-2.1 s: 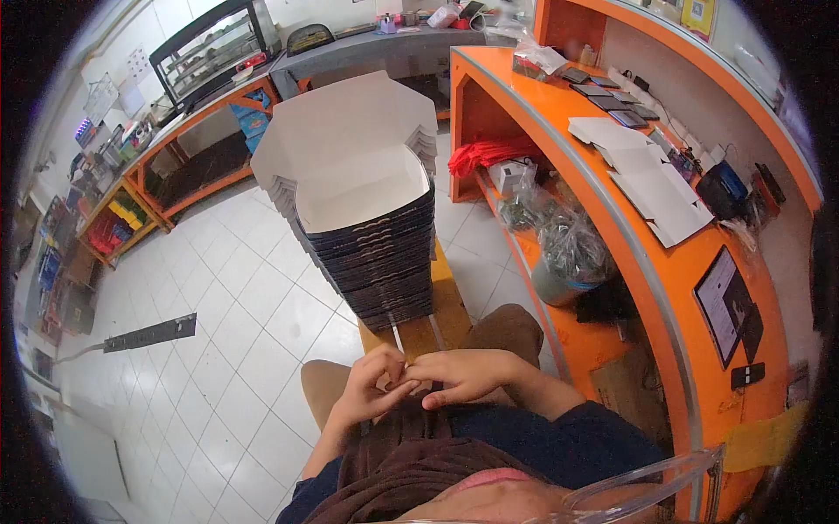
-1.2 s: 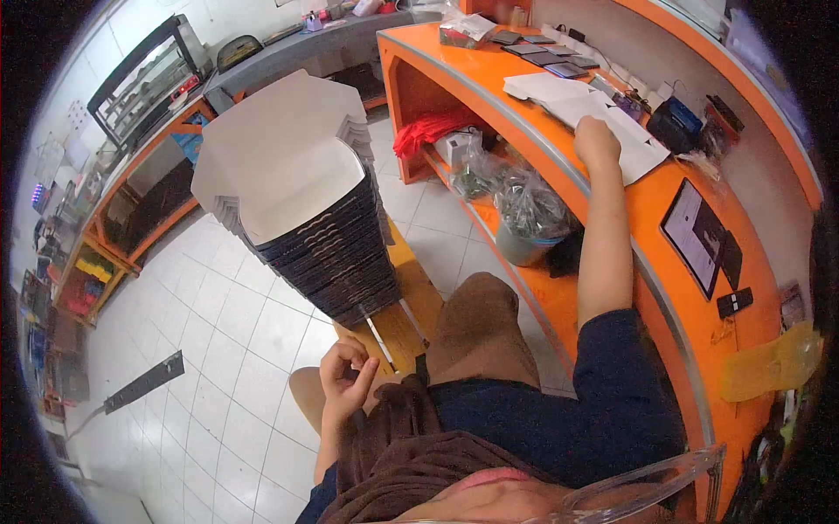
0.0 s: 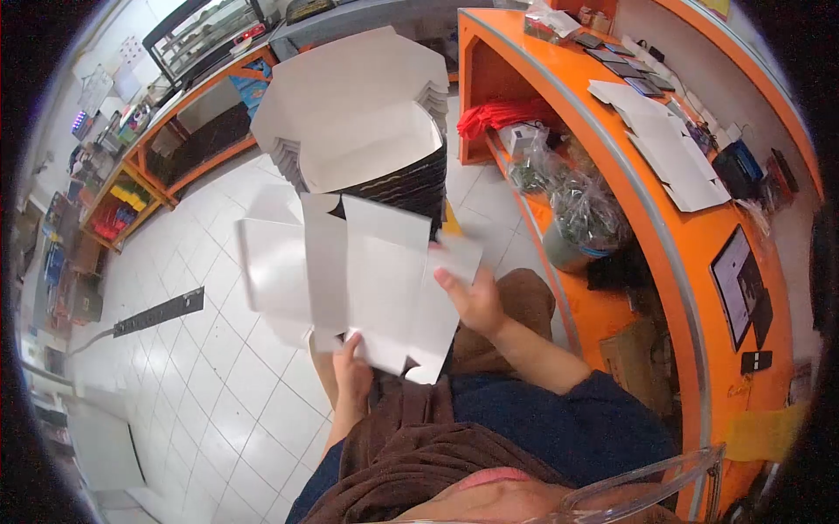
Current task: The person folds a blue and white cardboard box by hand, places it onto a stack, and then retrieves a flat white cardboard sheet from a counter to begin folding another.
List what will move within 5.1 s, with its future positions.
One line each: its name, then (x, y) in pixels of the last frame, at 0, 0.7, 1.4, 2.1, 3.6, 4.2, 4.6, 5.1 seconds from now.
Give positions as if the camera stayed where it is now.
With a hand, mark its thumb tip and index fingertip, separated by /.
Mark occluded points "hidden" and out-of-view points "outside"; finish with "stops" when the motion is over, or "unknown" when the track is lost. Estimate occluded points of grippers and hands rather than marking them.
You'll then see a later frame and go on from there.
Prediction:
blue and white cardboard box: (361, 278) (373, 309) (385, 302) (345, 314) (371, 319) (390, 324) (302, 273) (354, 128)
left hand: (354, 336)/(349, 325) (388, 315)/(384, 296) (370, 327)/(380, 308) (296, 325)/(306, 300) (341, 338)/(297, 343) (393, 370)/(384, 327) (199, 338)/(206, 281) (293, 200)/(300, 174)
right hand: (434, 282)/(436, 247) (416, 326)/(396, 299) (424, 323)/(408, 311) (405, 344)/(395, 277) (431, 331)/(414, 319) (433, 329)/(413, 321) (503, 251)/(439, 238) (441, 157)/(437, 128)

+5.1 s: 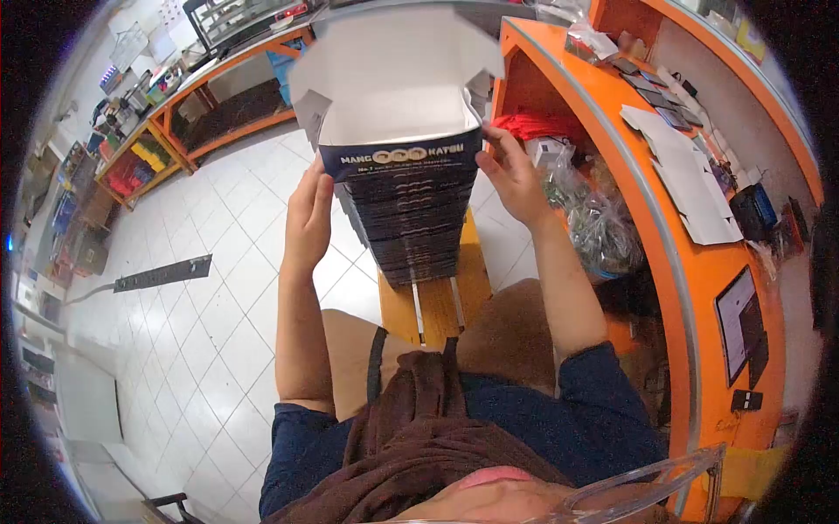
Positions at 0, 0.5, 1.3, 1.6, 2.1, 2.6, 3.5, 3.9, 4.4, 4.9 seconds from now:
blue and white cardboard box: (684, 174) (684, 174) (684, 174) (684, 174) (684, 174) (689, 175) (370, 218) (375, 315) (381, 305) (392, 292)
left hand: (329, 175)/(337, 151) (353, 176)/(333, 147) (356, 172)/(342, 137) (351, 193)/(341, 164) (350, 146)/(343, 131) (338, 149)/(333, 133) (356, 304)/(350, 284) (331, 309)/(347, 294) (401, 313)/(389, 287) (361, 313)/(375, 300)
right hand: (478, 156)/(475, 128) (476, 143)/(483, 121) (476, 149)/(476, 118) (472, 165)/(482, 146) (457, 116)/(462, 120) (673, 179)/(678, 184) (491, 233)/(512, 192) (417, 338)/(389, 322) (418, 316)/(400, 291) (426, 319)/(414, 300)

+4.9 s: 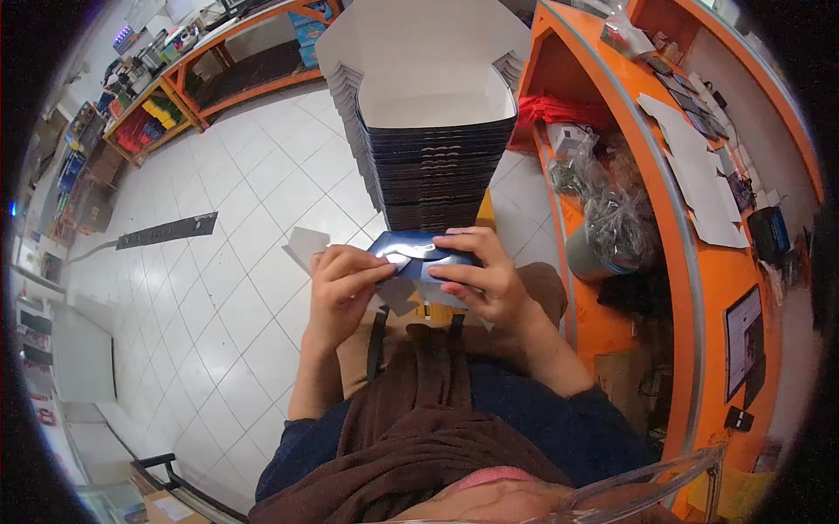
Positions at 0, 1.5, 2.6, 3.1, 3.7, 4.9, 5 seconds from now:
blue and white cardboard box: (409, 259) (366, 257) (405, 279) (422, 282) (390, 79) (438, 63) (439, 67)
left hand: (373, 279)/(390, 266) (399, 283)/(398, 284) (342, 291)/(292, 293) (423, 335)/(428, 288) (252, 159)/(285, 126) (379, 122)/(352, 99) (380, 122)/(356, 93)
right hand: (443, 291)/(433, 269) (426, 282)/(425, 251) (459, 310)/(461, 291) (457, 306)/(459, 287) (480, 206)/(512, 123) (503, 119)/(514, 72) (503, 118)/(515, 77)

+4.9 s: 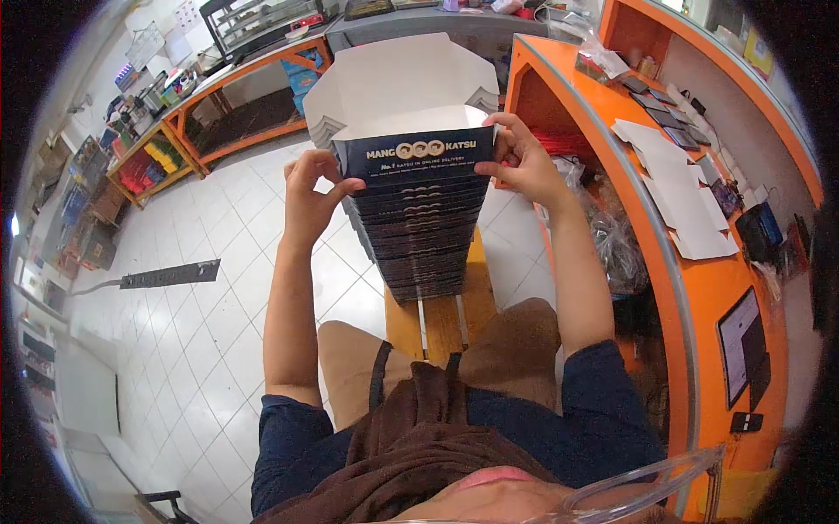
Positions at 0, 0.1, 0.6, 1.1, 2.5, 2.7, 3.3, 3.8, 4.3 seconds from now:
blue and white cardboard box: (678, 187) (678, 187) (678, 187) (678, 187) (362, 320) (374, 329) (388, 320) (402, 312) (394, 316)
left hand: (363, 185)/(337, 164) (363, 185)/(340, 159) (362, 201)/(352, 171) (362, 203)/(352, 181) (335, 332)/(354, 335) (341, 320)/(354, 306) (403, 341)/(376, 304) (386, 333)/(396, 320) (379, 337)/(369, 323)
right hand: (476, 173)/(483, 125) (475, 173)/(484, 130) (480, 159)/(490, 158) (488, 145)/(492, 120) (414, 343)/(398, 324) (414, 355)/(391, 341) (421, 339)/(409, 325) (421, 337)/(411, 327) (405, 353)/(394, 337)

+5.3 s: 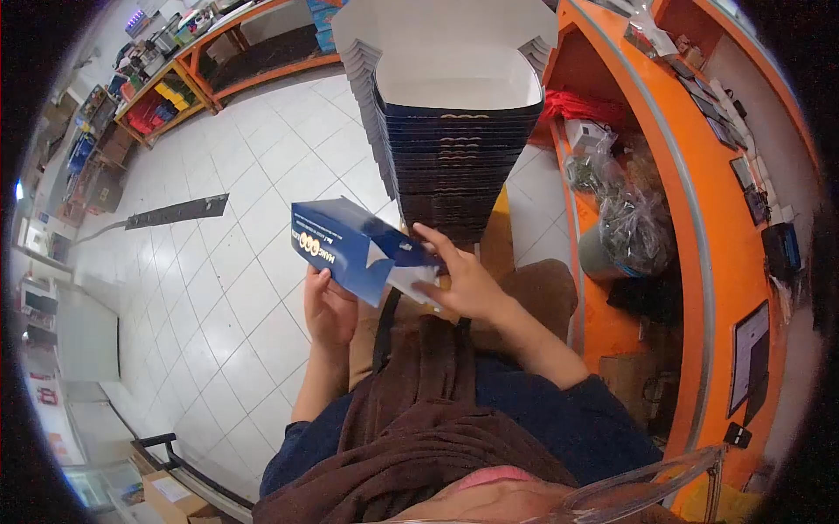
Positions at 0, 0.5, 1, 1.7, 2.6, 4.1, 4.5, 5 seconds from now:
blue and white cardboard box: (361, 249) (354, 273) (365, 269) (402, 254) (393, 241) (461, 37) stops
left hand: (321, 272)/(330, 241) (382, 279)/(364, 263) (378, 268)/(381, 266) (368, 291)/(327, 278) (344, 272)/(328, 211) (385, 99)/(373, 65) (382, 98)/(378, 51) (382, 103)/(378, 62)
right hand: (413, 292)/(418, 230) (418, 271)/(416, 244) (422, 290)/(411, 269) (452, 287)/(443, 268) (541, 248)/(494, 201) (536, 103)/(545, 52) (537, 106)/(544, 58) (536, 107)/(541, 64)

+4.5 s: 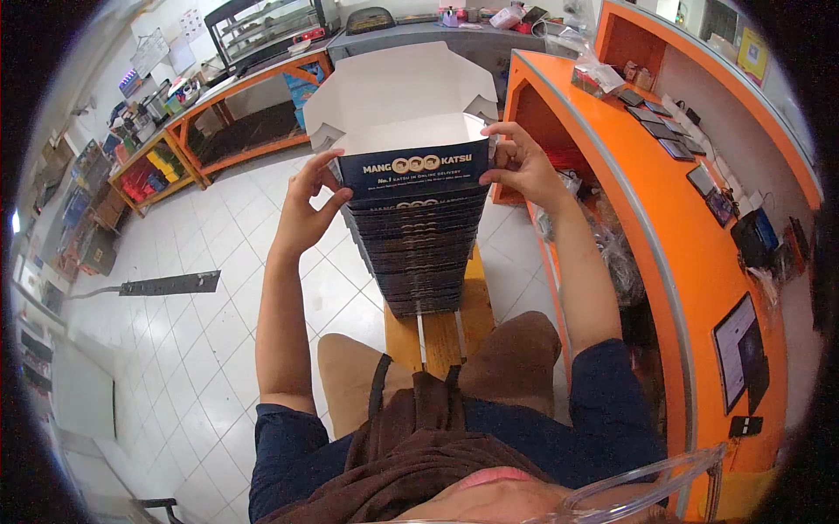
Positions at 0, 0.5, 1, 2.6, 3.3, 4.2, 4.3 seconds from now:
blue and white cardboard box: (410, 135) (409, 140) (409, 142) (420, 120) stops
left hand: (351, 194)/(343, 153) (351, 199)/(344, 164) (351, 202)/(342, 171) (433, 216)/(425, 199) (585, 273)/(589, 271) (534, 260)/(536, 257) (533, 260)/(535, 257)

